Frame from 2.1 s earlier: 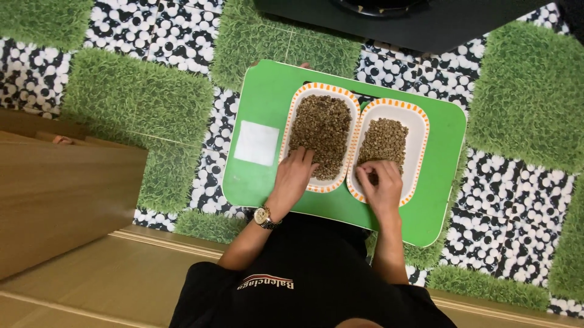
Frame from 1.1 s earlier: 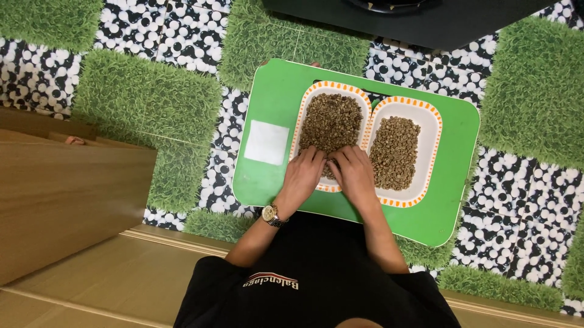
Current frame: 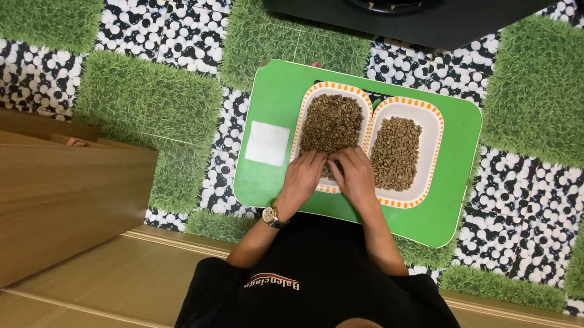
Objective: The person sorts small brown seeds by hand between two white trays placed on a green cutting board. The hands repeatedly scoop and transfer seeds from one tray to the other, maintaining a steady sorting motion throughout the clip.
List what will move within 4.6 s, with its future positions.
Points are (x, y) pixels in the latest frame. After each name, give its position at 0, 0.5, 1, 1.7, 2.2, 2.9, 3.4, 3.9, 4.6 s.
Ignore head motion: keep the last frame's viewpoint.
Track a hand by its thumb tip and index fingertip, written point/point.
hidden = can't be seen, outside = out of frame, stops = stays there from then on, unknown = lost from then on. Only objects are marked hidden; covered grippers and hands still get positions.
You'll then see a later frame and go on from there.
pinch of small brown seeds: (329, 158) (329, 158) (372, 161) hidden hidden hidden hidden hidden hidden
pinch of small brown seeds: hidden hidden hidden hidden (330, 161) (334, 163) (387, 160) hidden hidden
left hand: (325, 157)/(325, 156) (326, 159)/(326, 157) (328, 157)/(326, 157) (328, 159)/(328, 158) (327, 160)/(329, 160) (330, 163)/(330, 160) (331, 164)/(328, 162) (330, 165)/(330, 164) (340, 168)/(336, 167)
right hand: (329, 160)/(331, 158) (329, 160)/(331, 160) (373, 162)/(377, 161) (331, 161)/(335, 160) (330, 161)/(334, 161) (337, 163)/(338, 162) (389, 162)/(390, 161) (335, 167)/(339, 162) (360, 164)/(361, 163)

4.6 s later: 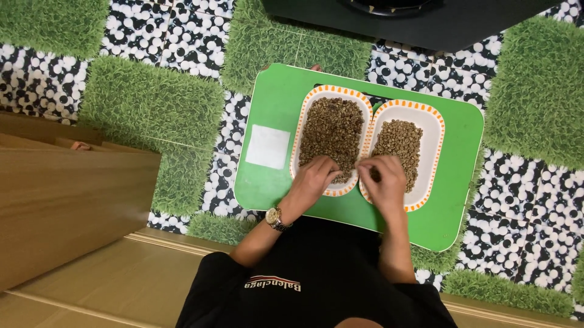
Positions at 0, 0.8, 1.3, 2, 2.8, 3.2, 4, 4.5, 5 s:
pinch of small brown seeds: hidden hidden hidden hidden hidden hidden hidden (329, 159) (398, 164)
left hand: (340, 171)/(336, 169) (342, 167)/(330, 150) (323, 167)/(322, 158) (312, 166)/(318, 164) (321, 164)/(329, 163) (323, 164)/(327, 161) (315, 165)/(319, 165) (326, 163)/(322, 161) (338, 166)/(341, 163)
right hand: (359, 167)/(361, 165) (393, 166)/(398, 163) (327, 168)/(331, 154) (324, 168)/(325, 164) (334, 164)/(334, 163) (333, 161)/(335, 161) (325, 164)/(328, 161) (330, 160)/(332, 158) (398, 166)/(398, 165)

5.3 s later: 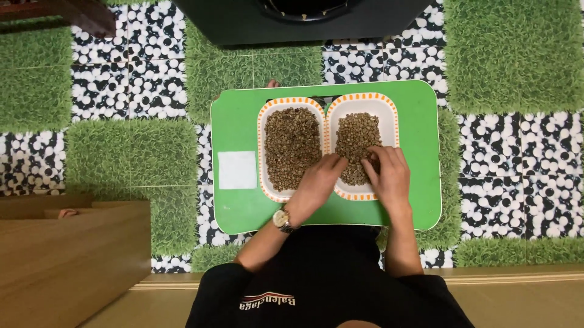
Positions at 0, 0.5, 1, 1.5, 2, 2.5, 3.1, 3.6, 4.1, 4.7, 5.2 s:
left hand: (338, 167)/(345, 162) (348, 170)/(362, 155) (351, 170)/(363, 158) (348, 164)/(357, 159) (307, 174)/(293, 161) (300, 176)/(296, 171) (289, 176)/(287, 174) (286, 174)/(289, 171) stops
right hand: (364, 161)/(370, 151) (359, 166)/(364, 162) (363, 164)/(367, 163) (369, 161)/(372, 162) (345, 166)/(351, 161) (304, 176)/(305, 163) (293, 174)/(296, 170) (293, 171)/(295, 168) (290, 172)/(295, 172) (289, 168)/(296, 171) (294, 173)/(298, 172)

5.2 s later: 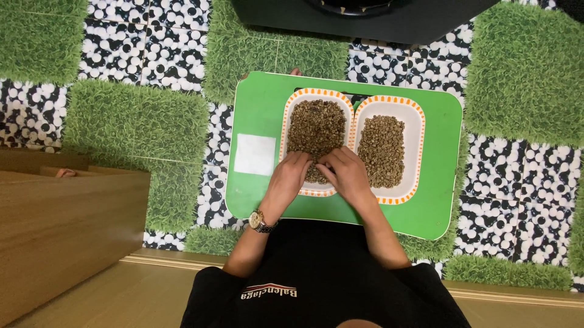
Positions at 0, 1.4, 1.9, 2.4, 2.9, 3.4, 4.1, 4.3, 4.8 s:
pinch of small brown seeds: hidden hidden hidden hidden hidden (316, 165) (350, 160) (364, 162) hidden
left hand: (313, 161)/(310, 161) (386, 178)/(382, 170) (316, 173)/(308, 157) (307, 170)/(309, 165) (310, 169)/(310, 168) (310, 167)/(310, 168) (313, 169)/(312, 167) (323, 169)/(325, 162) (356, 173)/(362, 171)
right hand: (318, 164)/(322, 164) (398, 168)/(400, 170) (326, 168)/(328, 157) (316, 169)/(317, 160) (317, 168)/(320, 165) (317, 168)/(320, 166) (348, 165)/(351, 163) (364, 165)/(367, 163) (362, 168)/(367, 169)

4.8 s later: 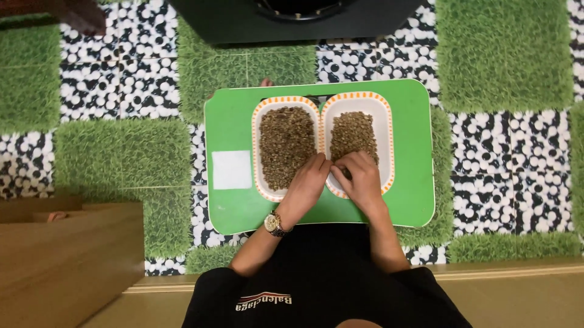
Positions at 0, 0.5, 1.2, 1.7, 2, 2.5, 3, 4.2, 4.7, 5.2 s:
left hand: (324, 171)/(330, 168) (343, 165)/(343, 163) (345, 161)/(355, 158) (295, 176)/(282, 164) (294, 170)/(288, 167) (285, 172)/(288, 167) (285, 171)/(287, 166) (333, 171)/(336, 167) (353, 174)/(350, 172) (322, 173)/(315, 167)
right hand: (331, 165)/(336, 165) (353, 163)/(356, 162) (360, 160)/(363, 159) (326, 160)/(330, 155) (294, 167)/(294, 157) (292, 169)/(296, 165) (291, 169)/(294, 165) (350, 160)/(350, 157) (363, 158)/(365, 158) (338, 157)/(340, 155)

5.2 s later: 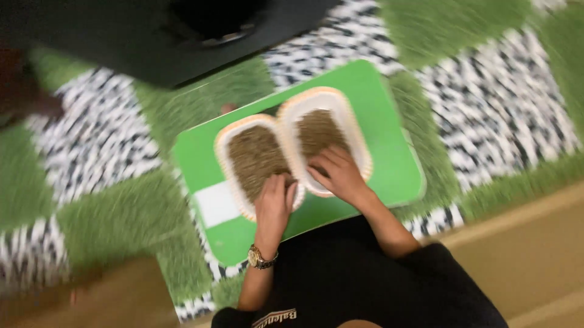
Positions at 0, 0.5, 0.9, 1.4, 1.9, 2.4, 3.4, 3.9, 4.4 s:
pinch of small brown seeds: hidden hidden hidden hidden hidden (262, 189) (323, 152) hidden hidden
left hand: (298, 185)/(290, 181) (266, 188)/(260, 184) (255, 194)/(261, 188) (250, 196)/(257, 190) (249, 198)/(258, 189) (252, 200)/(256, 194) (254, 197)/(258, 193) (268, 193)/(272, 191) (281, 190)/(282, 186)
right hand: (308, 167)/(310, 164) (266, 190)/(264, 178) (265, 192)/(264, 185) (263, 191)/(264, 187) (266, 189)/(267, 187) (263, 192)/(265, 189) (326, 153)/(327, 153) (289, 181)/(289, 178) (304, 175)/(304, 173)

